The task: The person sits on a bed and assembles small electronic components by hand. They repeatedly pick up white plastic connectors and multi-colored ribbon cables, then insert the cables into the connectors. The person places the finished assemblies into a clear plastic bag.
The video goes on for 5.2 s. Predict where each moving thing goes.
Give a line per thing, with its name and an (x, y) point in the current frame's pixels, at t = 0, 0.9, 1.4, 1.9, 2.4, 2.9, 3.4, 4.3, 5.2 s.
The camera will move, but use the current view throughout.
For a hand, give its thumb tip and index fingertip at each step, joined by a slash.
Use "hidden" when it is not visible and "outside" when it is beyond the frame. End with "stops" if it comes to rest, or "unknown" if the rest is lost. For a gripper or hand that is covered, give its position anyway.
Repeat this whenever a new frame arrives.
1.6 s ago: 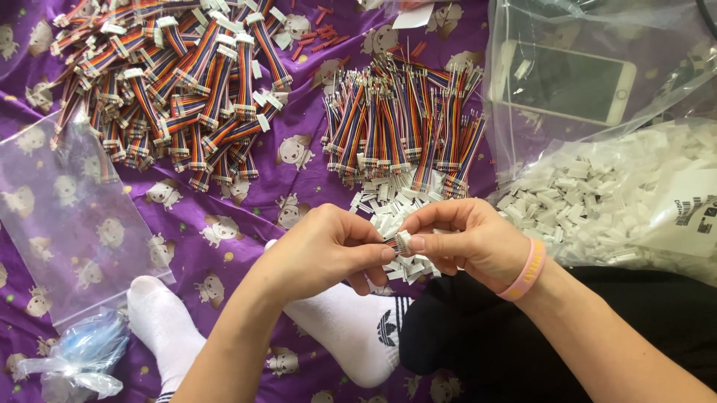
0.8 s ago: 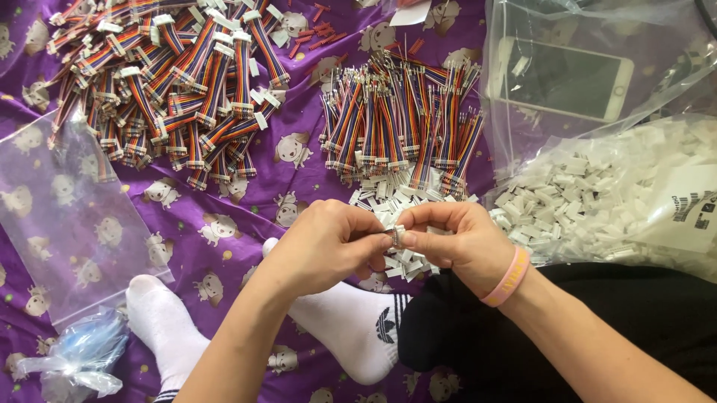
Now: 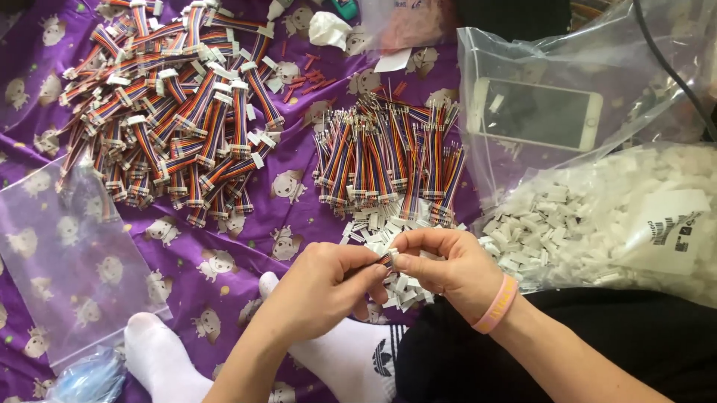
multicolored ribbon cable: (381, 261) (386, 252) (386, 244) (385, 239) (386, 245) (273, 164) (222, 141) stops
multicolored ribbon cable: hidden hidden hidden hidden hidden hidden (405, 188) (377, 218) (386, 281)
small white plastic connector: (393, 256) (398, 252) (401, 244) (403, 240) (402, 246) (299, 157) (196, 120) stops
left hand: (379, 276)/(384, 295) (381, 255)/(379, 271) (383, 256)/(377, 251) (383, 255)/(377, 251) (385, 259)/(379, 257) (269, 168)/(287, 169) (409, 218)/(395, 223) (393, 227)/(400, 220) (410, 248)/(419, 263)
right hand: (401, 265)/(392, 253) (398, 257)/(398, 245) (410, 250)/(404, 235) (411, 247)/(408, 232) (409, 253)/(406, 238) (419, 228)/(413, 229) (418, 220)/(416, 209) (404, 258)/(403, 256) (403, 233)/(398, 235)

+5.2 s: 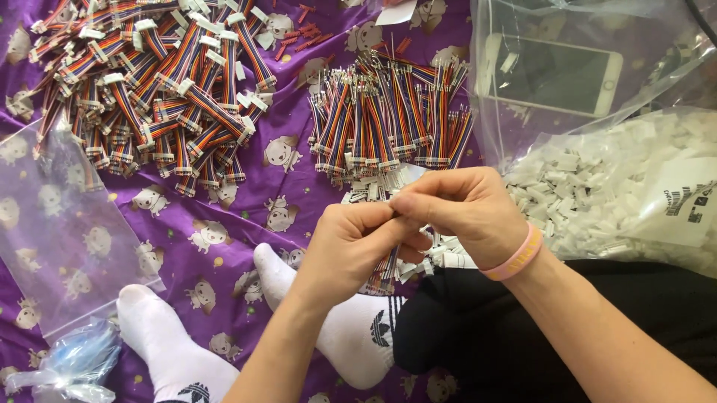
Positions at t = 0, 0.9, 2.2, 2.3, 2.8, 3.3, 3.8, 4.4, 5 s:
multicolored ribbon cable: (388, 252) (380, 236) (371, 234) (371, 233) (372, 223) (366, 234) (368, 234) (374, 215) (382, 220)
small white plastic connector: hidden (400, 228) (391, 233) (390, 231) (390, 221) (394, 216) (394, 217) (395, 213) (397, 222)
left hand: (413, 216)/(422, 232) (389, 240)/(399, 247) (379, 243)/(377, 260) (374, 243)/(376, 258) (374, 232)/(376, 247) (373, 209)/(383, 229) (373, 209)/(383, 229) (378, 219)/(381, 240) (382, 225)/(380, 244)
right hand: (406, 201)/(400, 204) (402, 208)/(386, 213) (405, 233)/(391, 221) (400, 234)/(389, 221) (393, 227)/(392, 215) (405, 219)/(398, 206) (406, 220)/(395, 206) (403, 221)/(395, 208) (394, 226)/(394, 217)

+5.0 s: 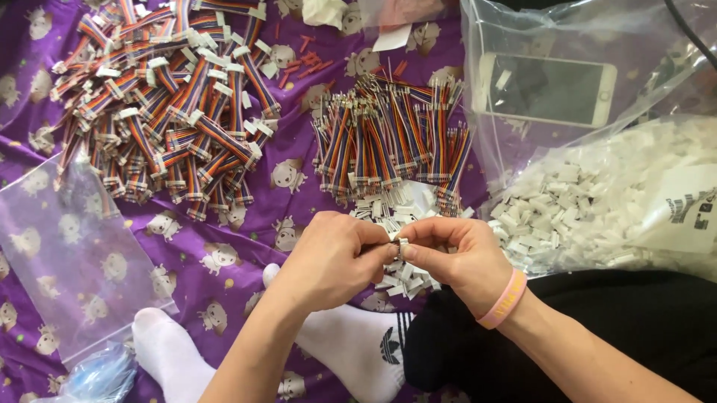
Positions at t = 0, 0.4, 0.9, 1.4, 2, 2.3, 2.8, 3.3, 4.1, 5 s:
multicolored ribbon cable: (388, 246) (386, 238) (231, 148) hidden hidden hidden hidden hidden hidden hidden
crumpled white tissue: (325, 11) (325, 11) (325, 11) (325, 11) (325, 11) (325, 11) (325, 11) (325, 11) (325, 11) outside
left hand: (387, 253)/(386, 271) (386, 244)/(383, 251) (257, 168)/(237, 148) (402, 133)/(394, 130) (353, 123)/(346, 118) outside outside outside outside outside
right hand: (401, 251)/(400, 241) (403, 243)/(401, 231) (415, 222)/(403, 220) (419, 216)/(403, 215) (421, 188)/(404, 184) (422, 194)/(405, 193) (499, 111)/(478, 106) outside outside outside

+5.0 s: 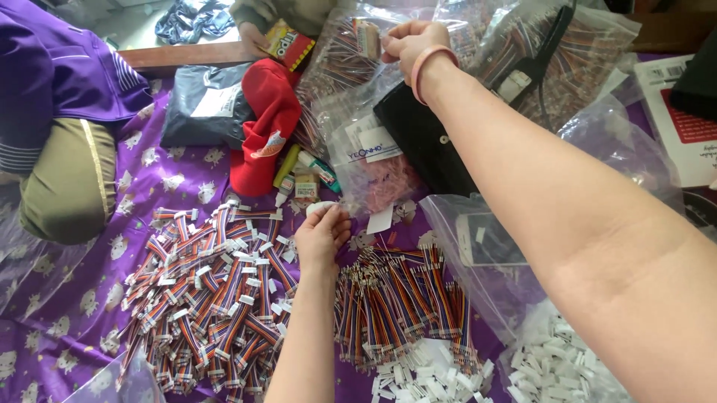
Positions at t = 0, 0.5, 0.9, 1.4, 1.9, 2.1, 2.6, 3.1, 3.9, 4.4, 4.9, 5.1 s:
multicolored ribbon cable: hidden hidden hidden hidden hidden hidden hidden (459, 324) (460, 356) (441, 362) (447, 395) outside
crumpled white tissue: (320, 209) (317, 206) (316, 205) (315, 203) (315, 208) (311, 209) (330, 253) stops
left hand: (334, 208)/(337, 207) (332, 207)/(335, 204) (333, 207)/(335, 204) (333, 205)/(336, 203) (332, 211)/(334, 203) (327, 214)/(324, 202) (427, 299)/(422, 291) (478, 361)/(462, 370) (462, 398)/(443, 394) outside (452, 368)/(467, 366) outside
right hand: (385, 40)/(387, 39) (384, 41)/(384, 40) (375, 44)/(375, 43) (374, 47)/(373, 44) (389, 38)/(385, 44) (409, 48)/(404, 54) (578, 188)/(547, 186) (520, 352)/(502, 360) (482, 400)/outside outside (485, 363)/(470, 370) (479, 365)/(464, 372)

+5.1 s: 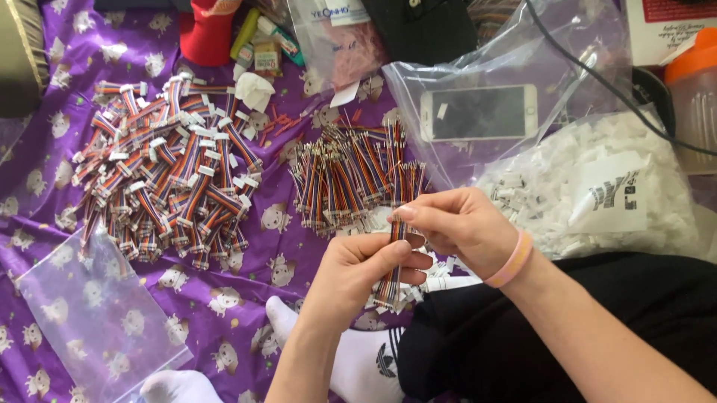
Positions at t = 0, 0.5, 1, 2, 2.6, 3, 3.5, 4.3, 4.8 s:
multicolored ribbon cable: (394, 260) (386, 263) (385, 274) (362, 268) (363, 277) (365, 275) (352, 293) (360, 275) (366, 271)
small white plastic connector: hidden hidden hidden (413, 241) (389, 259) (386, 262) stops
left hand: (403, 247)/(416, 244) (399, 251)/(411, 244) (399, 256)/(412, 249) (376, 259)/(386, 260) (380, 270)/(392, 270) (378, 271)/(388, 272) (373, 282)/(383, 286) (375, 282)/(379, 287) (371, 278)/(376, 287)
right hand: (411, 209)/(397, 218) (412, 225)/(400, 221) (406, 225)/(397, 225) (410, 252)/(389, 205) (397, 241)/(383, 245) (398, 271)/(381, 251) (399, 270)/(390, 252) (396, 269)/(388, 254) (391, 270)/(387, 256)

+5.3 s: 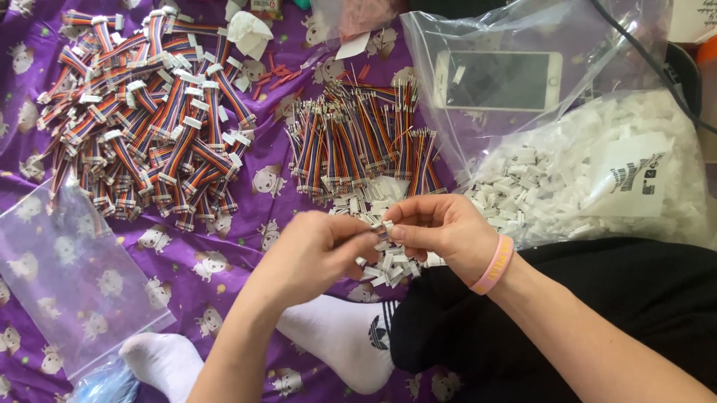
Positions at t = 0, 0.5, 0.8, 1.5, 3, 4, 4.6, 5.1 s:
multicolored ribbon cable: (367, 233) (363, 233) (365, 231) (360, 229) (214, 182) stops
multicolored ribbon cable: hidden hidden hidden hidden (383, 177) (367, 251) (360, 225) (367, 248)
small white plastic connector: (388, 228) (387, 228) (386, 231) (382, 225) (216, 154) stops
handful of white plastic connectors: hidden hidden hidden hidden (431, 236) (429, 220) (433, 218) (427, 232)
left hand: (369, 245)/(378, 250) (368, 245)/(375, 252) (372, 239)/(372, 262) (368, 236)/(363, 245) (380, 238)/(387, 229) (381, 227)/(397, 224) (366, 216)/(378, 218) (373, 245)/(385, 249)
right hand: (391, 236)/(387, 221) (392, 233)/(388, 220) (385, 237)/(383, 222) (386, 234)/(384, 218) (399, 215)/(393, 226) (391, 203)/(387, 222) (430, 189)/(389, 184) (392, 237)/(382, 224)

